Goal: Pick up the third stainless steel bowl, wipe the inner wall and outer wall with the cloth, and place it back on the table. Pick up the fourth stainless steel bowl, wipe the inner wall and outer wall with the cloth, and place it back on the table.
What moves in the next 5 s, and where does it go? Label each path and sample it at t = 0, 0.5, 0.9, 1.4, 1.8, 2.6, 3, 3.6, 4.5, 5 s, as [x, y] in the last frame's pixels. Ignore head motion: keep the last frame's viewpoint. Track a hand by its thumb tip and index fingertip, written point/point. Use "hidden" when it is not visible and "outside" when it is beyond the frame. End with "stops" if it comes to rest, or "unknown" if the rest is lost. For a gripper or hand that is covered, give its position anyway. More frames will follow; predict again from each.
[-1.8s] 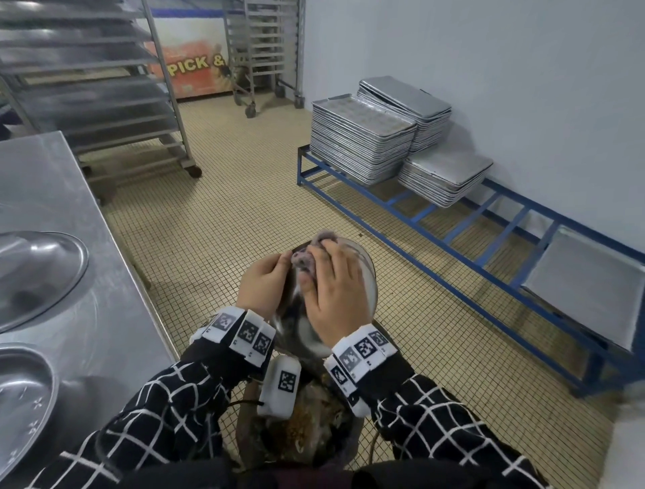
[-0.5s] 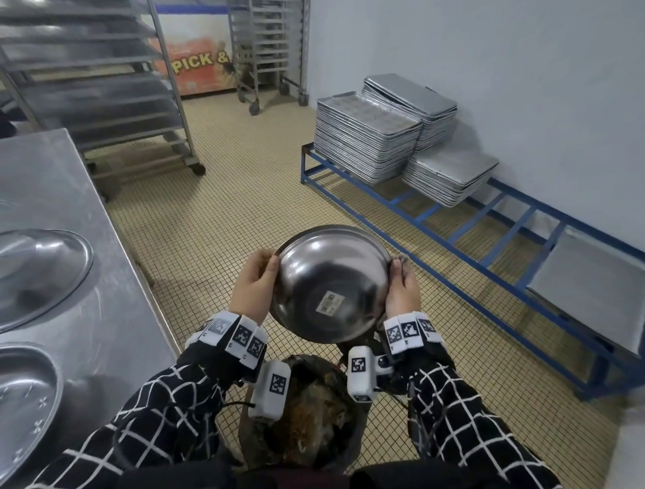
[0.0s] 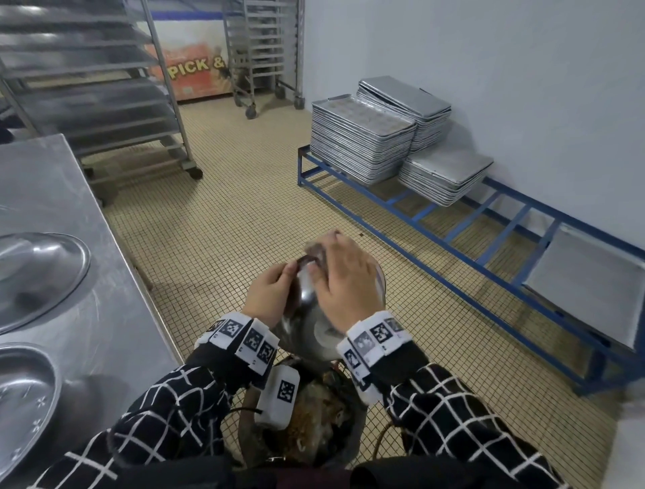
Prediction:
small stainless steel bowl: [324, 302] [321, 284] [318, 288] [318, 267] [216, 274] outside outside outside outside outside
grey cloth: [319, 250] [372, 258] [359, 237] [363, 298] [292, 313] outside outside hidden hidden outside
left hand: [294, 261]/[304, 271] [273, 253]/[290, 265] [279, 253]/[294, 266] [277, 266]/[287, 279] [150, 319]/[145, 302] outside outside outside outside outside
right hand: [313, 265]/[321, 246] [371, 262]/[372, 245] [356, 254]/[358, 235] [354, 269]/[349, 264] [273, 284]/[272, 287] outside outside outside outside outside

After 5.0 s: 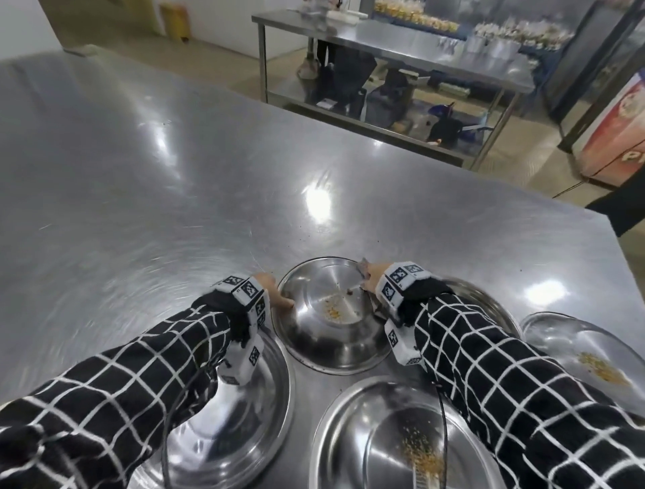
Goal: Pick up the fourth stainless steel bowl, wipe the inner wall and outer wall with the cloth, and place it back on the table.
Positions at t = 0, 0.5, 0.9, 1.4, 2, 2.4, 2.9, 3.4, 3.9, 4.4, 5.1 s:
stainless steel bowl with round sticker: [332, 314] [328, 306] [321, 285] [332, 262] [575, 371] outside outside outside outside outside outside
grey cloth: [365, 269] [372, 269] [373, 259] [517, 353] outside hidden hidden hidden outside outside outside
left hand: [296, 299]/[272, 295] [302, 272]/[284, 289] [288, 249]/[276, 256] [285, 225]/[279, 238] [554, 316]/[517, 338] outside outside outside outside outside outside
right hand: [363, 284]/[365, 272] [361, 276]/[370, 276] [362, 255]/[371, 256] [378, 229]/[385, 244] outside unknown

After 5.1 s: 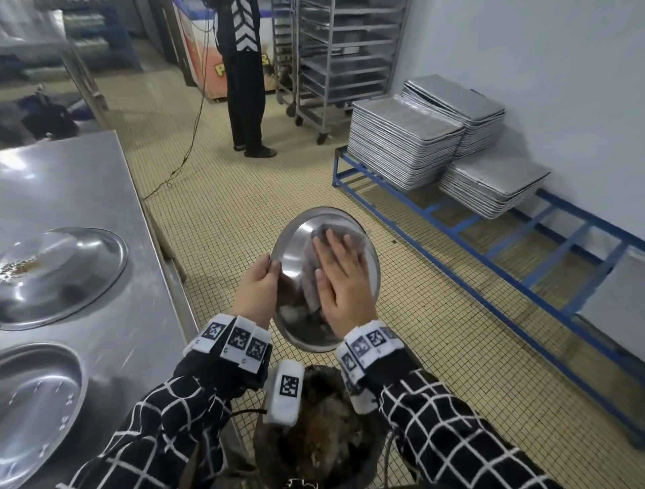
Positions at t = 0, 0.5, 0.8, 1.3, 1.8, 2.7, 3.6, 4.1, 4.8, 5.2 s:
stainless steel bowl with round sticker: [324, 278] [332, 279] [321, 278] [331, 289] [327, 316] [334, 307] [337, 325] [331, 316] [339, 311] [342, 318]
grey cloth: [324, 260] [332, 261] [369, 270] [372, 254] [323, 265] [382, 268] [358, 270] [347, 262] [339, 261] [406, 300]
left hand: [277, 261]/[291, 266] [285, 254]/[299, 263] [272, 251]/[286, 255] [286, 254]/[300, 260] [296, 268]/[304, 281] [300, 263]/[305, 281] [316, 282]/[318, 290] [309, 263]/[317, 277] [309, 261]/[315, 281] [296, 269]/[302, 288]
right hand: [326, 265]/[328, 233] [312, 282]/[325, 244] [365, 271]/[381, 246] [374, 257]/[379, 237] [329, 271]/[328, 257] [386, 273]/[388, 266] [360, 270]/[362, 272] [346, 278]/[352, 261] [336, 279]/[340, 257] [406, 296]/[397, 296]

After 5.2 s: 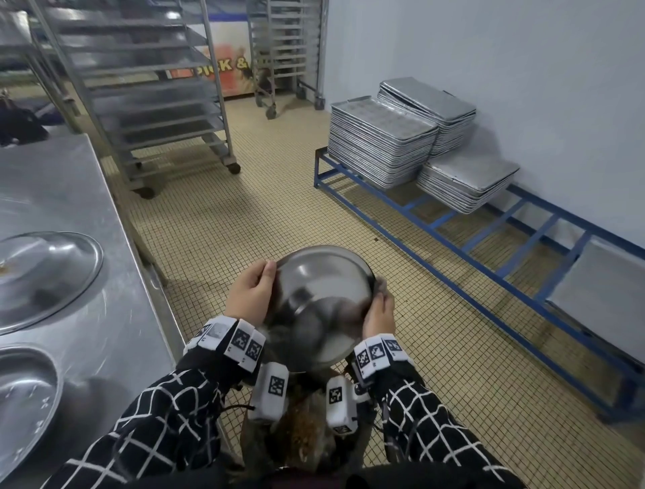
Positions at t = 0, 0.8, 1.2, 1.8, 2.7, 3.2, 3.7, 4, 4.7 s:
stainless steel bowl with round sticker: [319, 308] [314, 308] [309, 301] [314, 287] [322, 319] [322, 304] [311, 291] [311, 286] [325, 298]
grey cloth: [380, 288] [342, 240] [328, 240] [318, 234] [335, 256] [323, 244] [331, 232] [354, 227] [374, 246]
left hand: [272, 262]/[278, 280] [286, 266]/[291, 281] [278, 251]/[287, 270] [279, 248]/[286, 266] [297, 274]/[303, 285] [283, 255]/[289, 273] [280, 246]/[288, 268] [274, 240]/[288, 257] [283, 261]/[291, 270]
right hand: [380, 285]/[372, 285] [345, 252]/[345, 233] [332, 256]/[333, 242] [313, 250]/[320, 229] [342, 257]/[345, 260] [327, 265]/[332, 249] [329, 256]/[333, 235] [351, 247]/[355, 236] [371, 246]/[371, 253]

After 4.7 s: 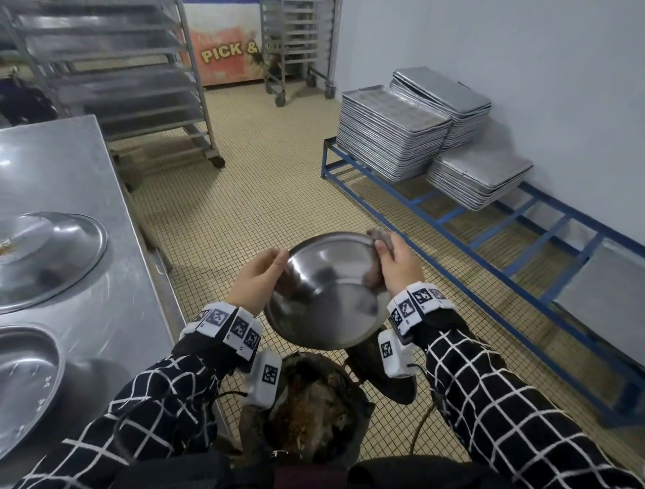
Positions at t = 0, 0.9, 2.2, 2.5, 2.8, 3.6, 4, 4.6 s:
stainless steel bowl with round sticker: [329, 290] [314, 278] [320, 294] [314, 283] [311, 262] [324, 273] [326, 260] [322, 227]
grey cloth: [380, 239] [367, 239] [328, 216] [361, 223] [372, 225] [316, 215] [375, 271] hidden
left hand: [287, 251]/[295, 260] [268, 232]/[281, 245] [285, 233]/[293, 242] [270, 227]/[287, 241] [262, 219]/[280, 233] [288, 218]/[300, 239] [284, 223]/[288, 259] [282, 250]/[278, 244]
right hand: [378, 240]/[377, 246] [358, 247]/[357, 241] [328, 238]/[329, 213] [358, 244]/[358, 232] [365, 241]/[364, 228] [311, 238]/[318, 222] [399, 228]/[362, 255] [378, 252]/[378, 254]

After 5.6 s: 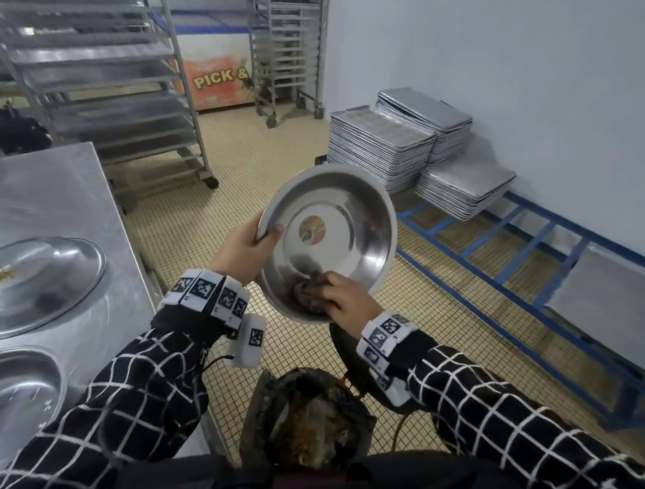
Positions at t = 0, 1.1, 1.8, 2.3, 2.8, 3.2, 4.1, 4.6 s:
stainless steel bowl with round sticker: [326, 242] [334, 204] [327, 224] [328, 241] [288, 205] [305, 215] [303, 219] [311, 258]
grey cloth: [311, 293] [315, 252] [389, 224] [404, 237] [371, 249] [288, 262] [354, 256] [380, 244]
left hand: [283, 224]/[289, 222] [289, 199]/[291, 189] [284, 217]/[288, 209] [282, 244]/[273, 230] [266, 251]/[261, 240] [259, 230]/[266, 230] [251, 224]/[260, 222] [262, 251]/[265, 254]
right hand: [320, 304]/[304, 292] [315, 268]/[311, 250] [379, 239]/[390, 215] [392, 242]/[399, 241] [372, 241]/[370, 244] [267, 288]/[269, 264] [334, 276]/[343, 250] [373, 239]/[377, 248]

